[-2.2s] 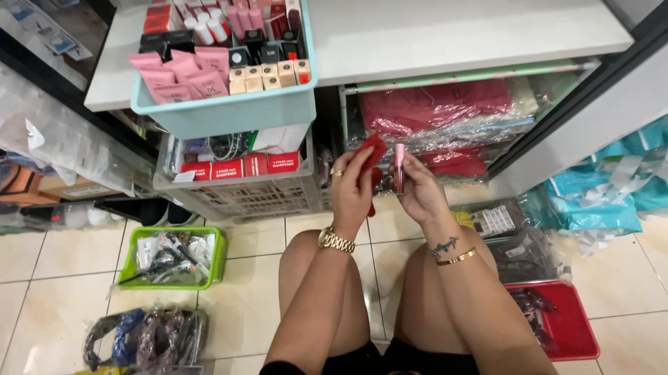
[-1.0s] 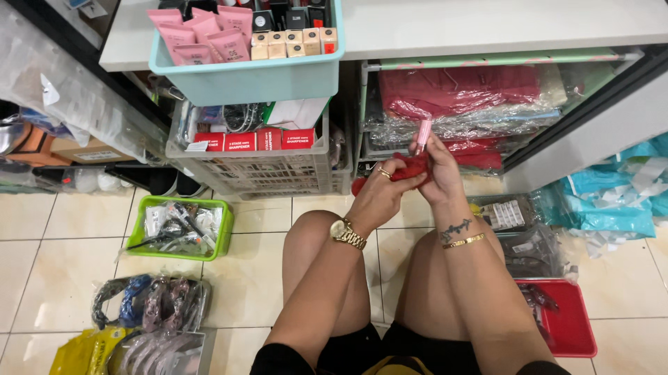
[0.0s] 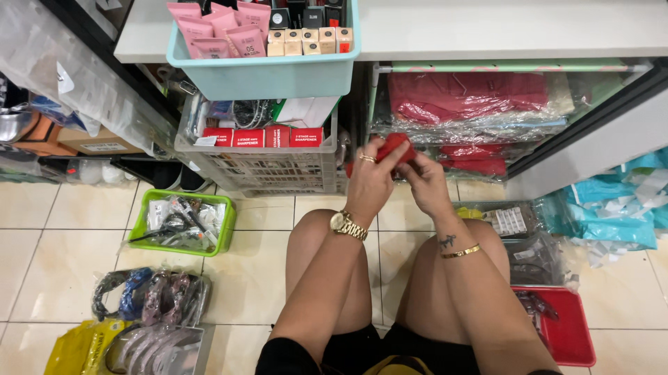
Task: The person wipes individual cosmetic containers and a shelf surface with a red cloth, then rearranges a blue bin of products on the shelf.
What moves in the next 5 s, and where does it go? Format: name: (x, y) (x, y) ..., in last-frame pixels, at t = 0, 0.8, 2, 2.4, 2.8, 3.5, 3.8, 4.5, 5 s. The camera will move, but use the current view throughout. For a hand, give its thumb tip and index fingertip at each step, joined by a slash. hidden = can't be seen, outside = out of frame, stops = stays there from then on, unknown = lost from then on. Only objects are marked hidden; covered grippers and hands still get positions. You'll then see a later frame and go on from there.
red cloth: (396, 149) (398, 169) (406, 141) (409, 143) (417, 168) (406, 150) (406, 151) (406, 186) (409, 195)
lip gloss tube with pink cap: hidden (417, 163) (420, 165) (417, 168) (430, 149) (415, 174) (419, 171) (435, 132) outside
left hand: (385, 163)/(408, 145) (398, 170)/(414, 154) (401, 157)/(415, 132) (400, 158)/(423, 141) (413, 186)/(434, 179) (399, 166)/(421, 148) (398, 167)/(420, 150) (402, 194)/(425, 188) (402, 202)/(430, 193)
right hand: (395, 162)/(393, 152) (420, 149)/(406, 137) (428, 145)/(417, 143) (422, 145)/(414, 142) (441, 138)/(427, 130) (421, 146)/(407, 149) (420, 142)/(410, 143) (458, 116)/(457, 113) outside

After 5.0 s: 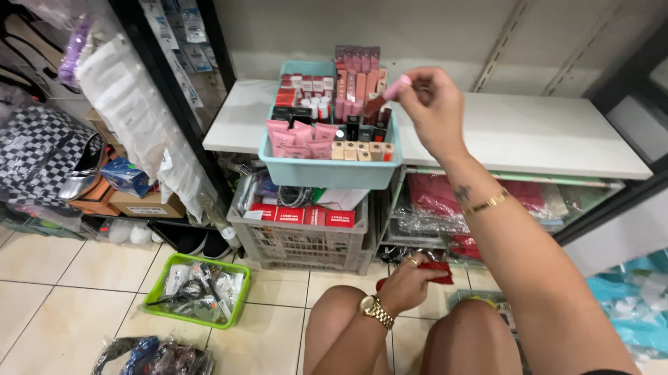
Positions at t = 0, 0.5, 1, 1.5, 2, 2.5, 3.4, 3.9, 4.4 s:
red cloth: (430, 273) (432, 276) (433, 277) (429, 275) (430, 270) (485, 152) (464, 100) (547, 112) (427, 106)
lip gloss tube with pink cap: (386, 97) (339, 103) (337, 112) hidden hidden hidden hidden hidden hidden
left hand: (423, 279)/(449, 273) (423, 282)/(447, 274) (423, 284)/(447, 277) (421, 281)/(445, 275) (423, 277)/(447, 273) (500, 167)/(531, 145) (507, 112)/(494, 99) (585, 130)/(575, 119) (472, 124)/(459, 108)
right hand: (398, 83)/(403, 82) (342, 96)/(342, 93) (340, 112)/(338, 105) (345, 112)/(344, 100) (444, 143)/(439, 134) (468, 259)/(470, 246) (433, 312)/(420, 299) (422, 316)/(414, 305) (445, 323)/(440, 311)

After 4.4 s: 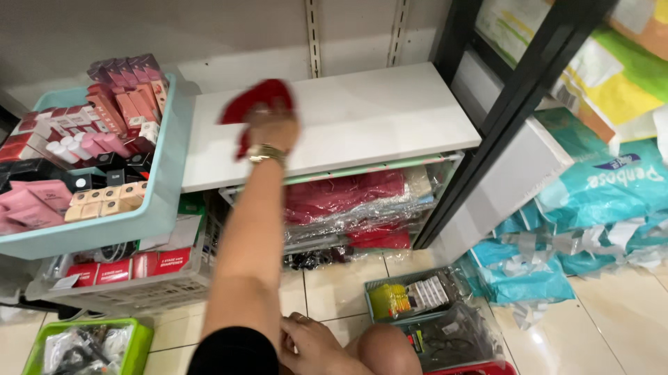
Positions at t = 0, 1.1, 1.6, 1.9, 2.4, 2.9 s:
red cloth: (258, 106) (226, 129) (225, 145) stops
light blue bin of cosmetics: (92, 170) (92, 170) (92, 170) (84, 168) (97, 169) (97, 197)
left hand: (291, 122)/(280, 105) (281, 131)/(266, 95) outside (16, 258)/outside (34, 257)/outside (21, 299)/outside
right hand: (280, 354)/(279, 339) (246, 320)/(245, 306) (117, 268)/(155, 196) (82, 242)/(131, 165) (114, 236)/(144, 184) (115, 273)/(143, 227)

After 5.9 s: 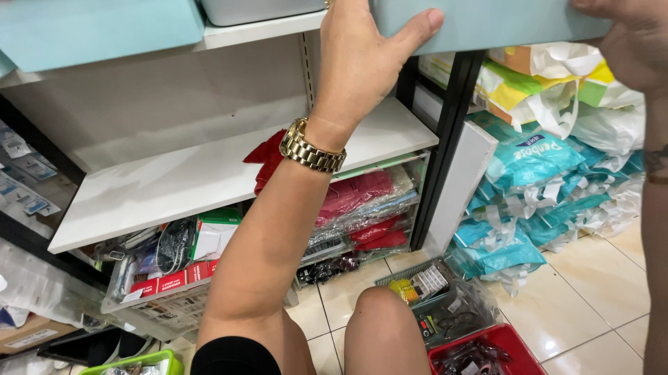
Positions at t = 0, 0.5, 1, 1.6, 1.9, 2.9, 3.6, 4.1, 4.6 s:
light blue bin of cosmetics: (485, 19) (489, 14) (474, 6) outside outside outside outside stops
left hand: (436, 14)/outside (437, 6)/outside (429, 1)/outside outside (392, 53)/(371, 7) (349, 177)/(350, 161) (317, 208)/(316, 191) (246, 218)/(244, 197) (230, 217)/(228, 200)
right hand: (577, 0)/outside outside outside outside outside outside outside (212, 51)/(229, 6) outside

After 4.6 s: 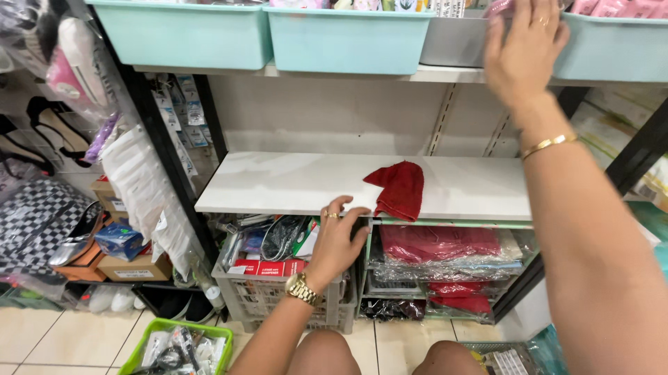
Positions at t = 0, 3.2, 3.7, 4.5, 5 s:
red cloth: (398, 189) (398, 189) (386, 188) (335, 183) (344, 183)
left hand: (368, 230)/(369, 213) (417, 220)/(418, 208) (415, 193)/(408, 180) (316, 151)/(306, 147) (342, 187)/(342, 167)
right hand: (495, 20)/outside (473, 330)/(445, 316) (370, 327)/(361, 319) (356, 329)/(354, 323) (358, 328)/(355, 322)

